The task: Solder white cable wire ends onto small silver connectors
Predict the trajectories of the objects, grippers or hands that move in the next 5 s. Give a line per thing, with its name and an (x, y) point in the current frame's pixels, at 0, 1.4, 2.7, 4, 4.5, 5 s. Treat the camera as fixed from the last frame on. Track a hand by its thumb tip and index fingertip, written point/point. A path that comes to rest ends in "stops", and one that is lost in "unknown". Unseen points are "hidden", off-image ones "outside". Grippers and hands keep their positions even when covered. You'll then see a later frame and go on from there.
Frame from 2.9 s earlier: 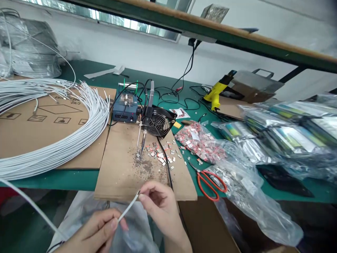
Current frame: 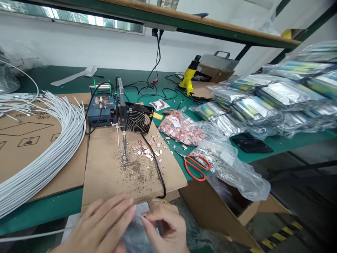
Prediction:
white cable: (61, 231) (91, 201) (94, 192) stops
left hand: (123, 233)/(137, 215) (124, 162)/(125, 166) (125, 158)/(125, 164) stops
right hand: (143, 216)/(146, 224) (153, 150)/(153, 150) (128, 157)/(130, 159) (128, 157)/(129, 158) (128, 156)/(129, 158) (128, 159)/(129, 159)

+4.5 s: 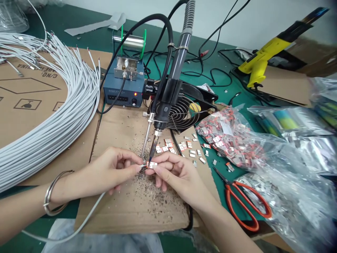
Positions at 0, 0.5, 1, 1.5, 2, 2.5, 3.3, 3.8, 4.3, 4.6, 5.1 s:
right hand: (151, 166)/(150, 164) (149, 169)/(149, 166) (145, 172)/(149, 167) (150, 168)/(147, 163) stops

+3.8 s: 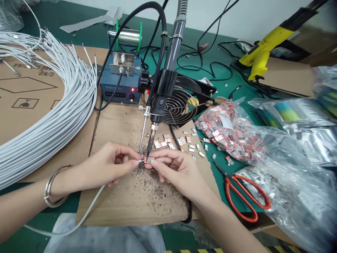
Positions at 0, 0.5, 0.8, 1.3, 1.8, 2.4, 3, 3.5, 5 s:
white cable: (90, 209) (88, 210) (89, 210) (90, 209) (88, 211) (86, 213) (87, 211) (86, 212) (83, 215)

